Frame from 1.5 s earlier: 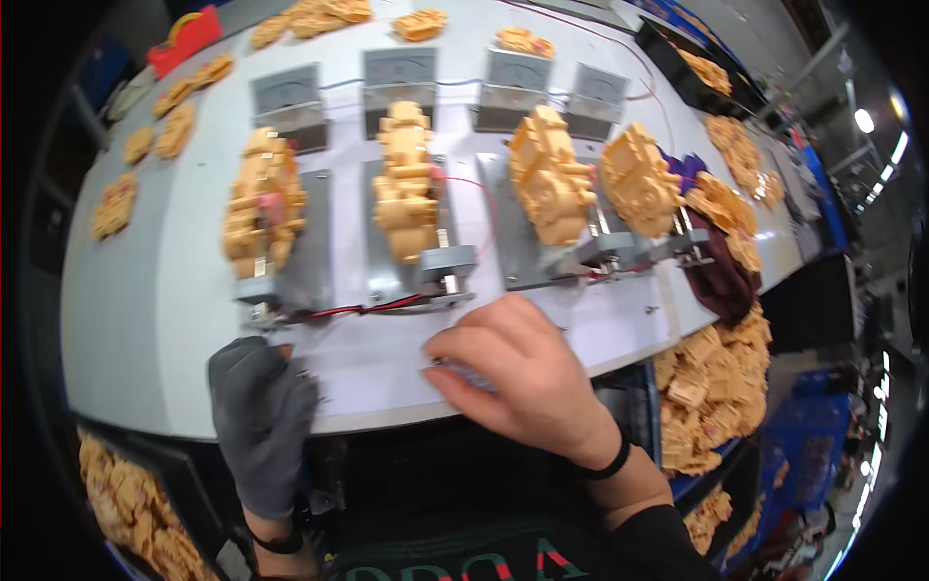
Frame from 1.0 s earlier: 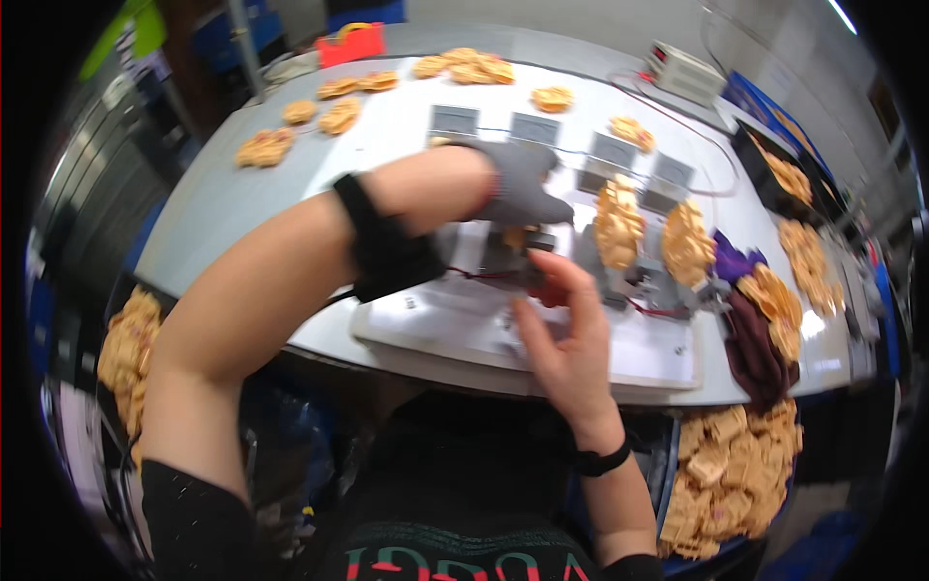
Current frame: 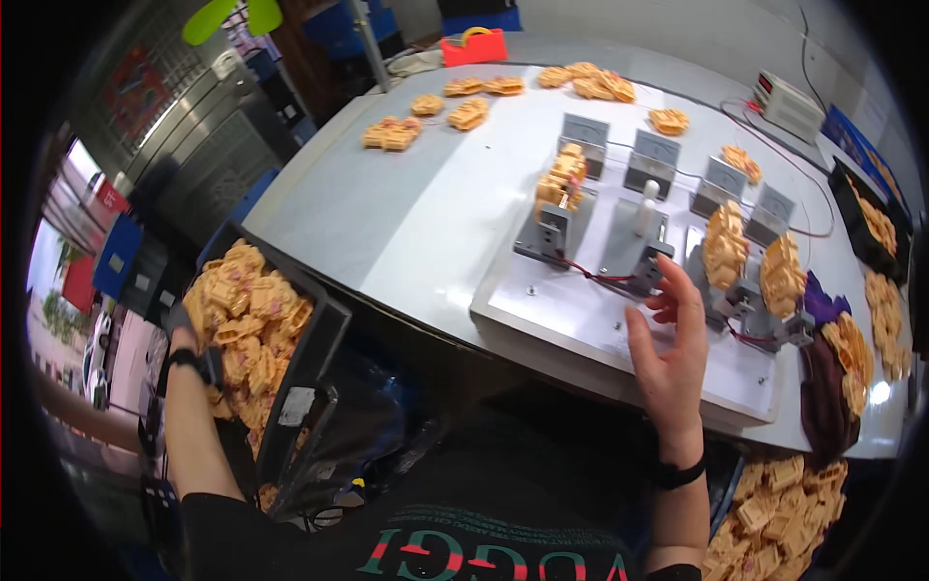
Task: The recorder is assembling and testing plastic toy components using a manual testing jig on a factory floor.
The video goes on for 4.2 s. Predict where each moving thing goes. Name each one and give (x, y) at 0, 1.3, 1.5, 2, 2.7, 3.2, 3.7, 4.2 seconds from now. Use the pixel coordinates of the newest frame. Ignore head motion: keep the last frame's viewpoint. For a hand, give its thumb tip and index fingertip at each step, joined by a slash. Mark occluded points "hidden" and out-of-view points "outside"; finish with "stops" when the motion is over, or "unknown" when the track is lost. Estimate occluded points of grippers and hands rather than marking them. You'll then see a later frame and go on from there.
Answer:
yellow plastic gearbox: (562, 180) (562, 180) (562, 180) (570, 177) (571, 160) (456, 413) hidden hidden
left hand: (237, 305)/(233, 295) (526, 168)/(548, 159) (540, 159)/(559, 163) (590, 191)/(572, 165) (591, 172)/(575, 156) (430, 390)/(473, 376) (518, 278)/(528, 277) (566, 265)/(575, 265)
right hand: (621, 321)/(650, 264) (536, 331)/(560, 263) (525, 291)/(555, 233) (513, 285)/(526, 252) (521, 281)/(534, 248) (545, 276)/(560, 226) (549, 317)/(575, 255) (547, 338)/(575, 281)

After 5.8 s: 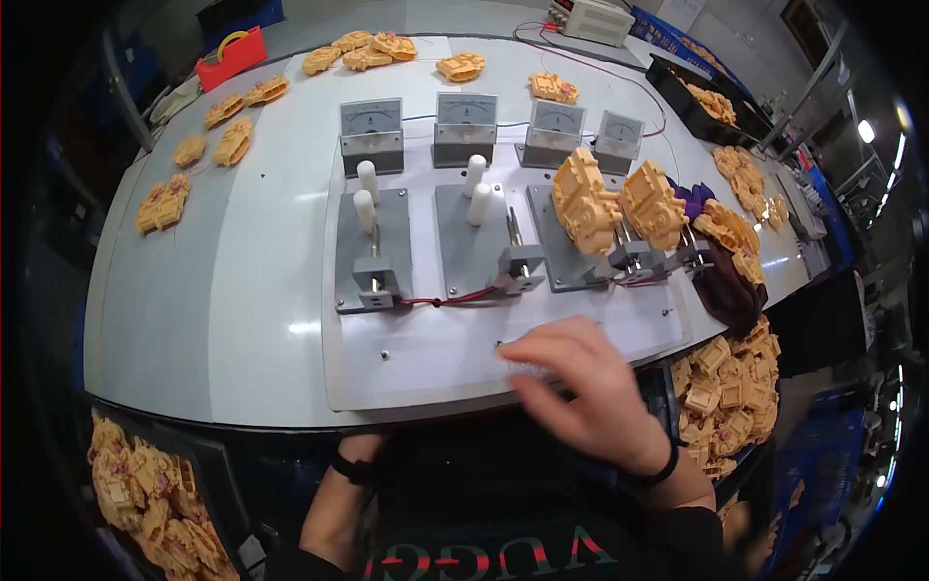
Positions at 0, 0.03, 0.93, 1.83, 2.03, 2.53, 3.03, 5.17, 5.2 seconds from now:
right hand: (520, 379)/(518, 332) (555, 364)/(552, 335) (600, 330)/(608, 320) (599, 342)/(606, 337) (597, 344)/(599, 330) (594, 356)/(604, 348) (581, 352)/(595, 340) (608, 323)/(636, 271) (610, 320)/(639, 264)

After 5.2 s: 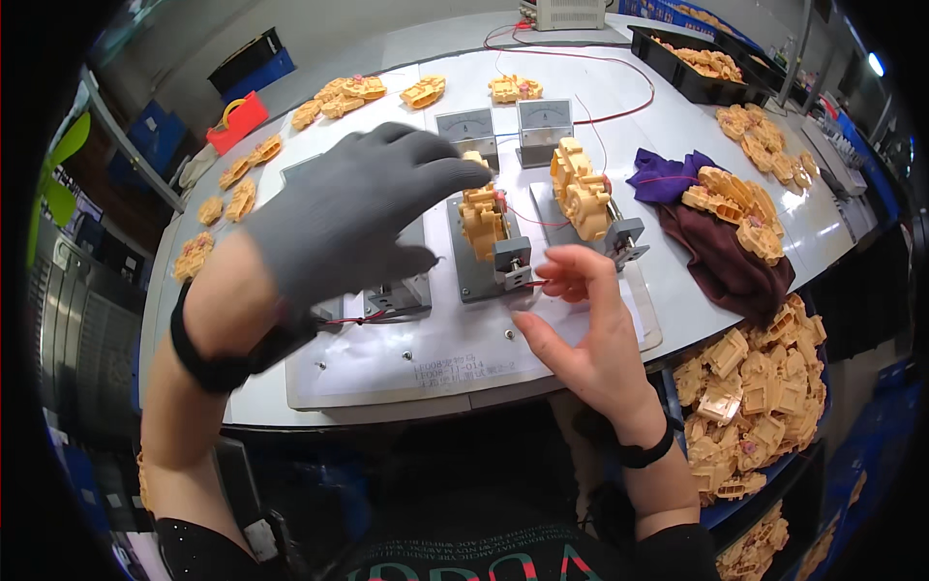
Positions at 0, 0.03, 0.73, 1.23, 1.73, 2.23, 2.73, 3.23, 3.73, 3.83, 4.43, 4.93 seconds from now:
yellow plastic gearbox: (482, 211) (482, 211) (490, 216) (497, 281) (821, 494) hidden hidden hidden hidden hidden hidden hidden
left hand: (407, 252)/(468, 183) (418, 238)/(483, 177) (462, 234)/(497, 212) (405, 321)/(464, 238) (385, 399)/(383, 359) (346, 375)/(349, 349) (352, 381)/(356, 361) (356, 383)/(359, 359) (355, 373)/(352, 353) (353, 371)/(349, 351) (344, 384)/(351, 359) (339, 383)/(348, 359)
right hand: (521, 329)/(542, 268) (517, 326)/(542, 260) (497, 309)/(503, 274) (559, 338)/(665, 277) (811, 486)/(825, 483) (757, 348)/(756, 334) (633, 314)/(633, 312) (638, 322)/(637, 313) (616, 321)/(615, 313) (614, 319)/(612, 311) (618, 331)/(621, 318) (615, 327)/(620, 313)

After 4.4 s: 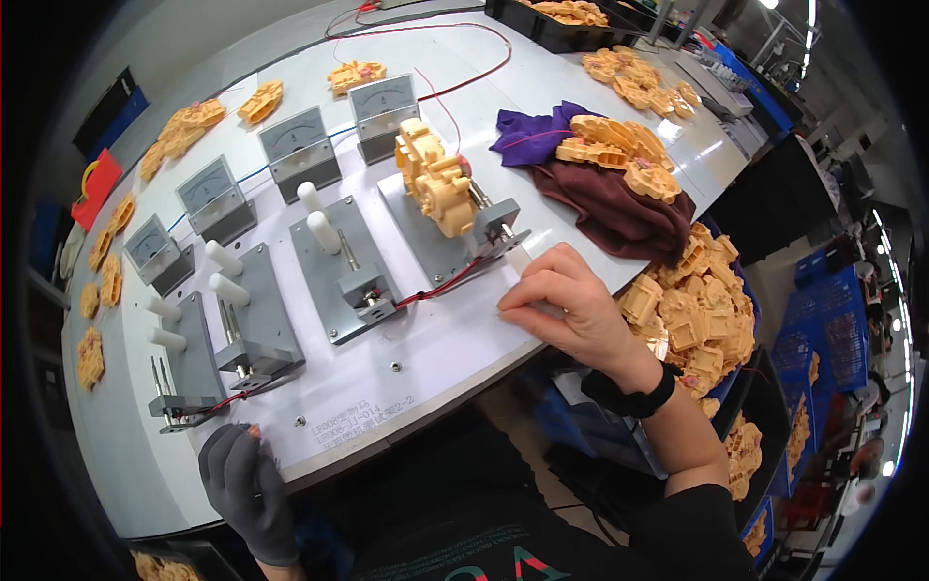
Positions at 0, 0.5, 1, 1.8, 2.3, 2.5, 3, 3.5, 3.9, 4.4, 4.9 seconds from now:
yellow plastic gearbox: (436, 177) (436, 177) (436, 177) (436, 177) (436, 177) (436, 177) (446, 200) (124, 242) hidden hidden hidden
yellow plastic gearbox: (90, 367) (90, 367) (90, 367) (90, 367) (90, 367) (90, 367) (90, 367) (90, 367) (90, 367) (95, 360) (106, 341)
left hand: (256, 462)/(250, 436) (251, 463)/(247, 437) (188, 479)/(171, 438) (352, 192)/(436, 103) (375, 198)/(453, 111) (380, 209)/(458, 123) (413, 220)/(435, 181) (127, 262)/(113, 214) unknown
right hand: (511, 319)/(511, 307) (506, 316)/(507, 302) (508, 312)/(512, 300) (509, 307)/(510, 299) (509, 300)/(511, 295) (511, 301)/(513, 270) (473, 251)/(490, 233) (540, 213)/(539, 190) (549, 200)/(542, 176) (602, 219)/(592, 198) (570, 105)/(581, 81)

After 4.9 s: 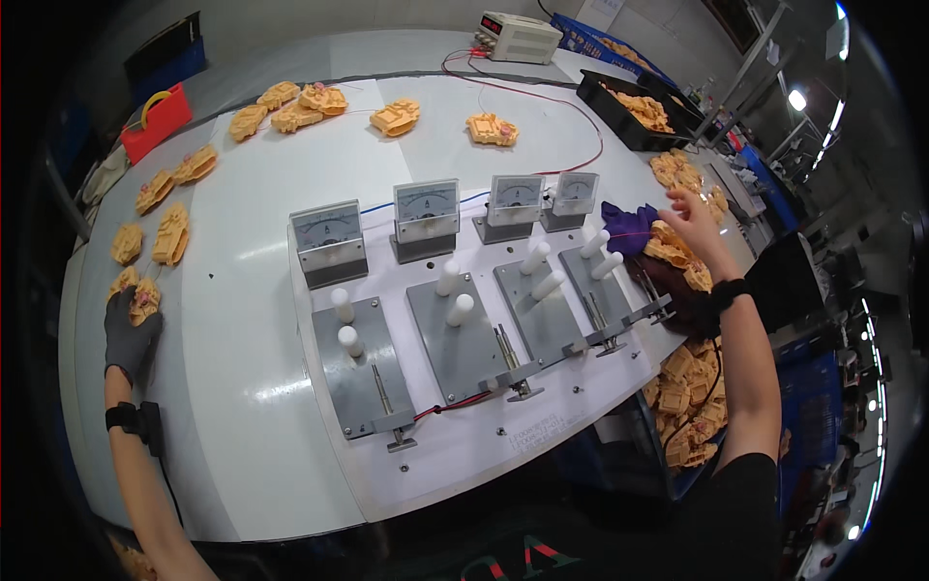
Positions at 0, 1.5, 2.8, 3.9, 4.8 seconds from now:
purple cloth: (629, 228) (628, 156) (287, 149) (231, 193) (195, 208)
yellow plastic gearbox: (144, 302) (179, 408) stops
yellow plastic gearbox: (125, 285) (125, 361) stops
yellow plastic gearbox: (295, 116) (295, 116) hidden hidden (213, 254)
left hand: (146, 318)/(126, 289) (109, 306)/(109, 291) (101, 310)/(108, 289) stops
right hand: (661, 218)/(668, 198) (667, 98)/(657, 95) (300, 32)/(273, 46) (198, 96)/(201, 112) (191, 159)/(203, 165)

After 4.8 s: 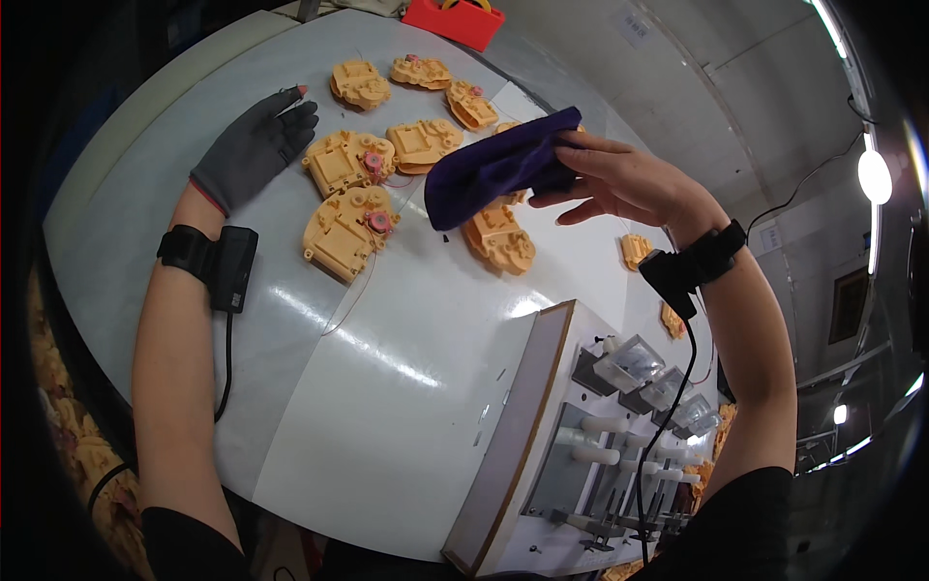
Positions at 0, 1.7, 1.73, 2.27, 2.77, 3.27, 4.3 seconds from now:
purple cloth: (498, 167) (573, 31) (579, 19) (401, 104) (626, 27) (574, 165) (636, 115)
yellow plastic gearbox: (470, 105) (470, 105) (470, 105) (430, 152) (427, 165) stops
yellow plastic gearbox: (498, 240) (433, 462) stops
left hand: (276, 101)/(303, 90) (285, 98)/(311, 89) (292, 96)/(316, 88) (275, 93)/(300, 83) (275, 86)/(297, 72) (266, 88)/(289, 74) (274, 95)/(297, 82)
right hand: (567, 146)/(541, 147) (645, 0)/outside outside (414, 128)/(403, 128) (696, 18)/(681, 15) (575, 138)/(573, 135) (617, 146)/(609, 135)

